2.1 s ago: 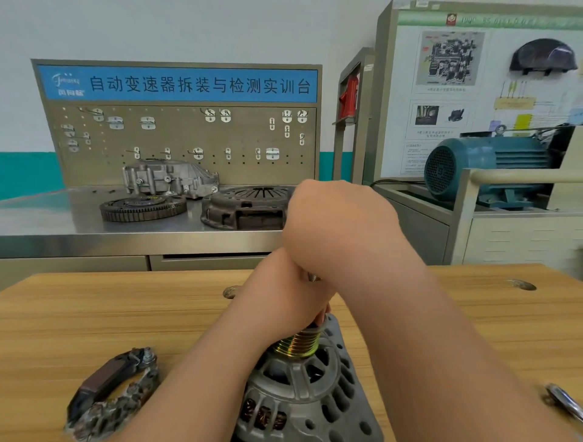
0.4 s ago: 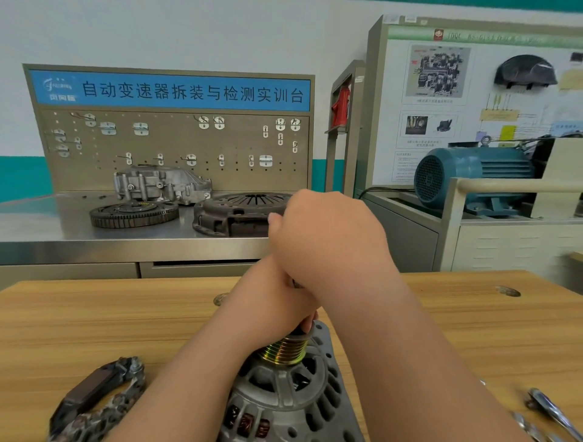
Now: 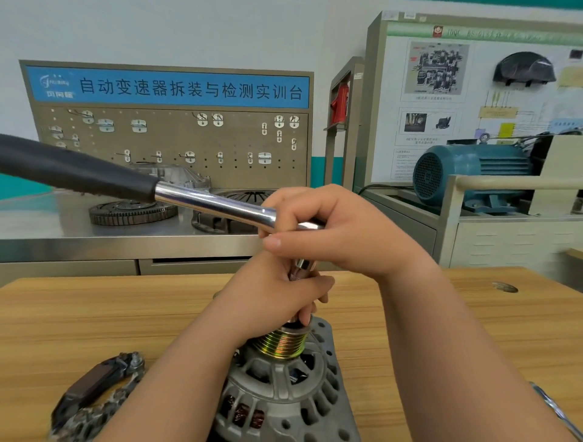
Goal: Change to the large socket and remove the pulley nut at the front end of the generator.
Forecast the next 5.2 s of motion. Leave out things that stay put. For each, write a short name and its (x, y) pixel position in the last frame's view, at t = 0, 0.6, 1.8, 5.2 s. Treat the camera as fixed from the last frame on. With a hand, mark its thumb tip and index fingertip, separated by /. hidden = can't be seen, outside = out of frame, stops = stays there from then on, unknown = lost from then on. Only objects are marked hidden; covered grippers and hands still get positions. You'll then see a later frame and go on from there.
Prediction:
large ratchet wrench with black grip: (173, 194) (244, 193) (165, 193) (269, 198)
left hand: (326, 281)/(318, 306) (318, 280)/(312, 291) (324, 276)/(314, 292) (310, 289)/(306, 283)
right hand: (265, 241)/(289, 255) (243, 212)/(269, 238) (243, 222)/(276, 244) (265, 200)/(271, 215)

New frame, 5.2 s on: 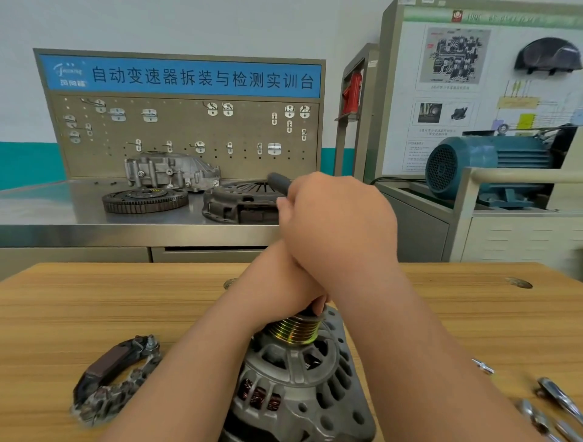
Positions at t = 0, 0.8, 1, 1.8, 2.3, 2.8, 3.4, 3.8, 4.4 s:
large ratchet wrench with black grip: (284, 186) (241, 177) (228, 175) (204, 177) (286, 187) (163, 189) (208, 174) (240, 170) (168, 185)
left hand: (323, 278)/(321, 271) (325, 274)/(325, 284) (345, 270)/(346, 280) (343, 267)/(342, 280) (307, 261)/(310, 283) (340, 262)/(343, 282) (330, 269)/(335, 287) (313, 265)/(322, 292) (333, 265)/(337, 283)
right hand: (280, 189)/(286, 203) (287, 195)/(295, 204) (265, 224)/(296, 232) (270, 221)/(292, 233) (284, 193)/(288, 201) (271, 222)/(288, 242) (260, 206)/(282, 226) (262, 194)/(277, 217) (272, 215)/(286, 238)

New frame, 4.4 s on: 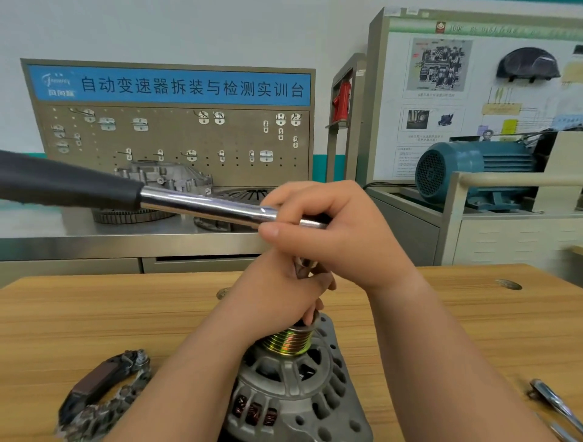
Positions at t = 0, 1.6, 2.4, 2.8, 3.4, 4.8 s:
large ratchet wrench with black grip: (155, 198) (165, 193) (254, 195) (284, 195) (235, 191) (235, 184)

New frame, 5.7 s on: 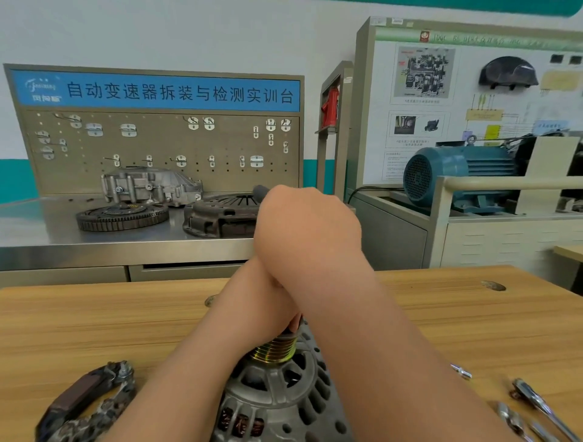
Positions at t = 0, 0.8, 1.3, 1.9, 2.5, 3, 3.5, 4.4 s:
large ratchet wrench with black grip: (261, 194) (258, 197) (187, 192) (151, 197) (230, 196) (250, 197) (169, 195) (159, 194)
left hand: (283, 281)/(286, 319) (284, 275)/(282, 303) (299, 279)/(305, 307) (315, 279)/(318, 290) (303, 285)/(302, 311) (295, 286)/(296, 295) (317, 280)/(314, 296) (304, 277)/(307, 295)
right hand: (274, 212)/(264, 212) (270, 211)/(268, 216) (251, 227)/(222, 232) (259, 237)/(232, 231) (264, 219)/(237, 228) (265, 214)/(252, 219) (240, 232)/(241, 241) (246, 228)/(224, 222)

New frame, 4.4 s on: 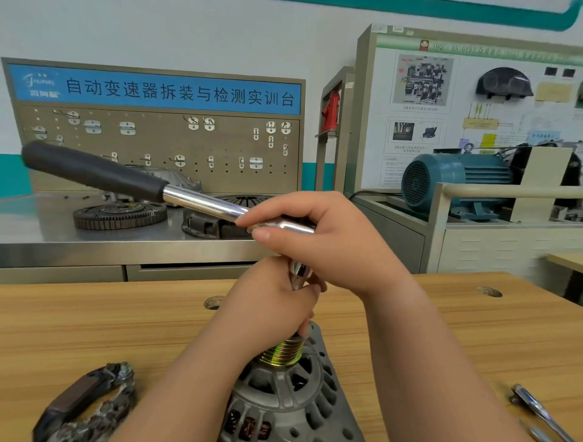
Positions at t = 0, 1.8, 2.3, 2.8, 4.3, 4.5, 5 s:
large ratchet wrench with black grip: (173, 194) (206, 189) (204, 193) (116, 244) (97, 281) (96, 282) (99, 287)
chrome extension bar: (298, 279) hidden (300, 280) (273, 258) (210, 233) (211, 231) (220, 236)
large chrome socket: hidden hidden hidden (287, 318) (257, 282) (259, 284) (265, 293)
steel hex pulley nut: hidden hidden hidden hidden (376, 336) (405, 361) (396, 416)
right hand: (257, 230)/(236, 223) (253, 208)/(253, 202) (272, 228)/(254, 215) (275, 207)/(271, 181) (371, 340)/(379, 343) (398, 366)/(400, 356) (380, 427)/(375, 396)

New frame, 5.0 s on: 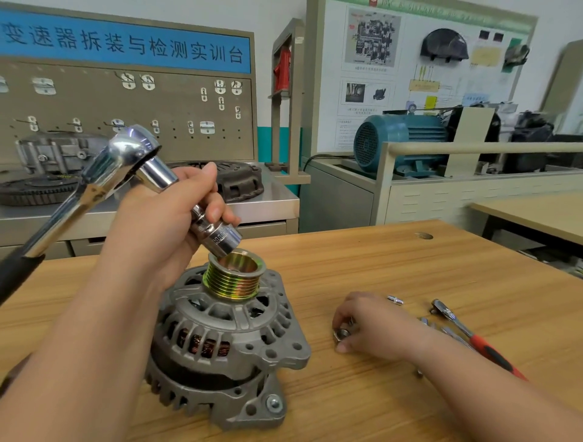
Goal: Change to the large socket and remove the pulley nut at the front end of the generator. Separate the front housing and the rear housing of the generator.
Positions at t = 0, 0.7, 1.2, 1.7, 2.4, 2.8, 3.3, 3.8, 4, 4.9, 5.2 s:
large ratchet wrench with black grip: (44, 240) hidden outside hidden hidden hidden hidden outside (573, 341) outside outside
chrome extension bar: (169, 187) (161, 183) (147, 180) (237, 197) (358, 223) (371, 237) (421, 259) (382, 277) (392, 276) (425, 304) (412, 275)
large chrome socket: (220, 239) (215, 234) (197, 240) (215, 292) hidden hidden hidden (368, 331) (390, 324) (420, 332) (408, 302)
gold grooved pulley: (233, 275) (235, 267) (319, 291) (324, 293) stops
left hand: (214, 163)/(205, 185) (202, 157)/(198, 177) (196, 157)/(188, 178) (302, 206)/(277, 225) (392, 237)/(370, 233) (405, 245)/(373, 255) (441, 259)/(402, 279) (397, 254)/(397, 286) (403, 278)/(414, 291) (435, 281)/(446, 299) (421, 274)/(436, 285)
right hand: (331, 345)/(327, 324) (203, 276)/(217, 242) (304, 301)/(312, 274) (307, 219)/(312, 159) (420, 198)/(381, 234) (437, 222)/(413, 250) outside/(564, 270) (481, 277)/(476, 284) (456, 286)/(458, 285) (405, 271)/(426, 274) (402, 252)/(416, 251)

